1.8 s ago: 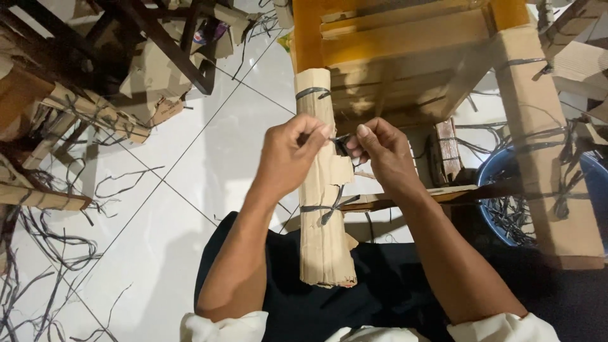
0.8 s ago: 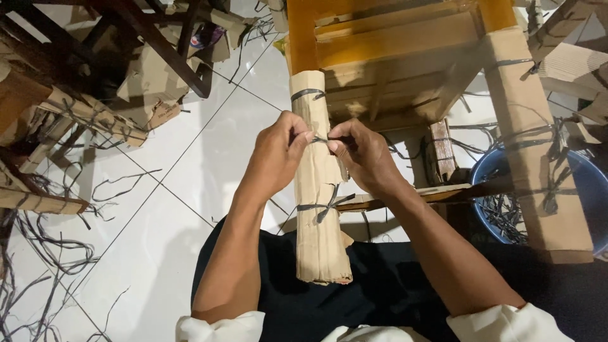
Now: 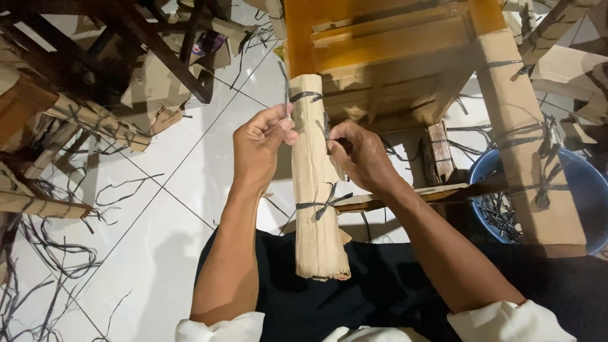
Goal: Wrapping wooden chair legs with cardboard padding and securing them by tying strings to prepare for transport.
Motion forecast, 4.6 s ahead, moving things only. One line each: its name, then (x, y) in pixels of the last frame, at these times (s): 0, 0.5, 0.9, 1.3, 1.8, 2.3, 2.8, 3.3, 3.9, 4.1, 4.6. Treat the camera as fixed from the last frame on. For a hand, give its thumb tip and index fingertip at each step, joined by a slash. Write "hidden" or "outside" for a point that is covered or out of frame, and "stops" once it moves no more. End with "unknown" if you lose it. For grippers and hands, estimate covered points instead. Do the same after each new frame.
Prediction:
black plastic string: (324, 136) (332, 148) (336, 137) (336, 135) (335, 138) (325, 144) (333, 142) (325, 143) (335, 146) stops
left hand: (289, 121)/(289, 109) (330, 124)/(338, 120) (332, 129)/(339, 129) (330, 134)/(336, 135) (322, 132)/(319, 121) (313, 141)/(317, 135) (325, 142)/(317, 147) (315, 147)/(309, 153) (329, 136)/(328, 138) (330, 136)/(326, 139) (325, 140)/(333, 142)
right hand: (332, 146)/(329, 140) (342, 143)/(340, 140) (340, 138)/(339, 135) (344, 133)/(348, 110) (337, 138)/(336, 131) (334, 140)/(330, 139) (337, 133)/(333, 135) (334, 142)/(331, 150) (339, 143)/(334, 153) (347, 143)/(341, 153) (349, 144)/(340, 153)

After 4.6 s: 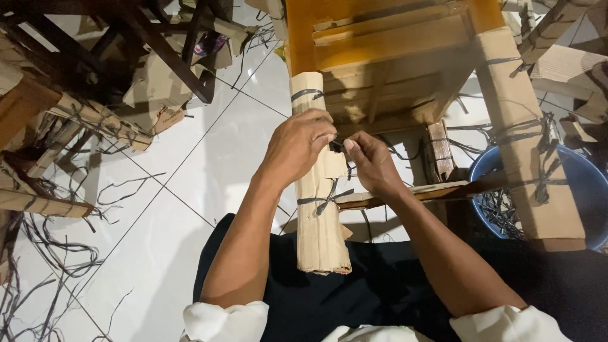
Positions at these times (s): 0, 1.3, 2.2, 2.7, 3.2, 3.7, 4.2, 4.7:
left hand: (328, 136)/(335, 138) (332, 140)/(338, 139) (332, 136)/(325, 115) (325, 139)/(323, 114) (324, 143)/(330, 113) (326, 146)/(325, 134) (330, 141)/(329, 139) (328, 140)/(326, 140)
right hand: (351, 141)/(342, 150) (350, 123)/(343, 126) (345, 141)/(341, 134) (340, 138)/(338, 136) (333, 138)/(341, 141) (339, 138)/(337, 138) (342, 131)/(336, 135) (336, 140)/(336, 147)

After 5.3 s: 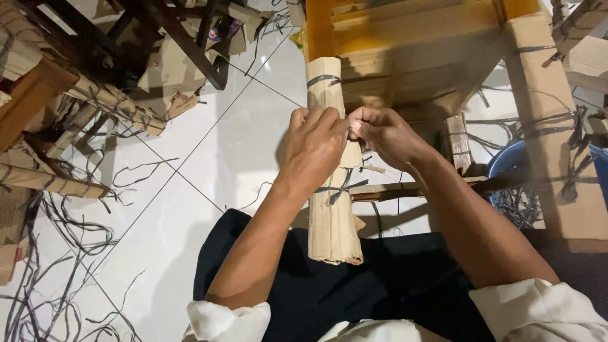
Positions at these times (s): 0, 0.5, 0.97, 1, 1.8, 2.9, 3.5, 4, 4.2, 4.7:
black plastic string: (349, 130) (351, 132) (349, 129) (349, 130) (343, 128) (331, 123) stops
left hand: (344, 129)/(344, 132) (345, 127)/(344, 127) (341, 134)/(338, 129) (341, 134)/(338, 128) (341, 135)/(336, 122) (348, 160)/(307, 116) (359, 160)/(319, 113) (369, 154)/(330, 110) (369, 153)/(332, 110) (367, 152)/(336, 107)
right hand: (352, 123)/(349, 132) (348, 122)/(348, 130) (350, 117)/(345, 127) (350, 117)/(345, 127) (355, 120)/(348, 127) (365, 159)/(357, 157) (425, 231)/(424, 237) (558, 201)/(548, 203) (542, 203)/(528, 196) (492, 197)/(493, 206)

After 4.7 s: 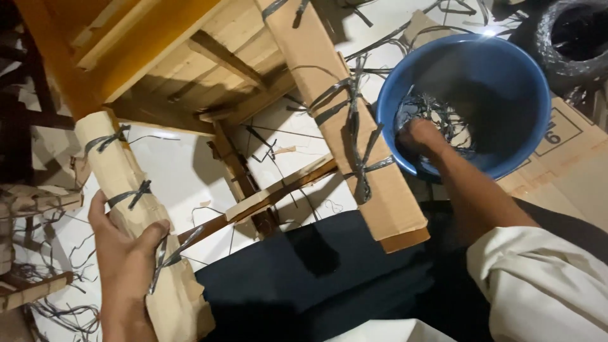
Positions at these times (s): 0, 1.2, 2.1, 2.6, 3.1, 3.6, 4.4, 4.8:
black plastic string: hidden (469, 74) hidden hidden (161, 317) (178, 289) (204, 261) (185, 284)
left hand: (163, 221)/(108, 186) (157, 230)/(94, 196) (114, 223)/(116, 201) (120, 252)/(127, 224) (165, 320)/(139, 309) (158, 300)/(164, 299) (217, 280)/(221, 283) (186, 331)/(137, 310)
right hand: (402, 132)/(406, 141) (486, 34)/(464, 58) unknown

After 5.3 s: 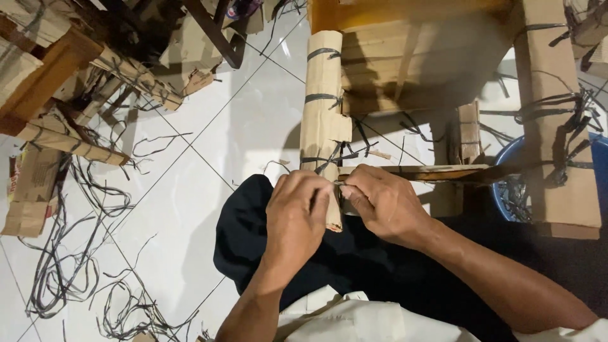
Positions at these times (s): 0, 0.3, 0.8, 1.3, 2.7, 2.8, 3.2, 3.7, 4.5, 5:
black plastic string: (336, 184) (330, 184) (331, 182) (321, 177) (328, 169) (323, 168) (322, 189) (324, 192) stops
left hand: (328, 185)/(332, 189) (314, 180)/(316, 185) (319, 184)/(326, 182) (323, 186)/(323, 195) (323, 170)/(326, 170) (325, 173)/(320, 153) (323, 178)/(316, 155) (329, 199)/(325, 190) (322, 200)/(327, 192) (319, 201)/(317, 201)
right hand: (346, 187)/(351, 196) (351, 181)/(359, 195) (334, 184)/(341, 200) (330, 170)/(325, 175) (321, 203)/(335, 183) (322, 208)/(334, 185) (330, 192)/(330, 199) (330, 184)/(329, 203) (333, 184)/(336, 203) (332, 188)/(334, 199)

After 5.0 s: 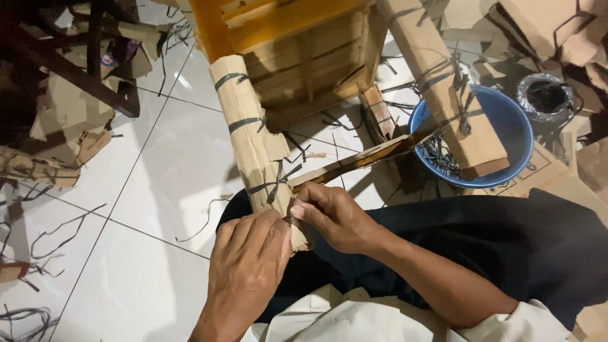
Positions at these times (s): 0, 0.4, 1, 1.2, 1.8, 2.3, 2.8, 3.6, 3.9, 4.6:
black plastic string: (289, 218) (288, 221) (289, 228) (297, 217) (302, 209) (290, 216) (289, 212) (280, 216) (282, 215) (292, 212)
left hand: (286, 227)/(284, 228) (275, 229)/(275, 228) (276, 219)/(294, 227) (286, 205)/(296, 219) (299, 202)/(302, 200) (272, 229)/(282, 215) (259, 232)/(259, 244) (270, 250)/(255, 243) (263, 237)/(257, 248) (277, 205)/(273, 215)
right hand: (293, 209)/(299, 219) (302, 212)/(312, 217) (300, 219)/(307, 228) (301, 217)/(298, 222) (307, 216)/(301, 223) (309, 207)/(303, 220) (311, 196)/(306, 209) (306, 200)/(303, 214) (306, 201)/(303, 215) (306, 200)/(297, 197)

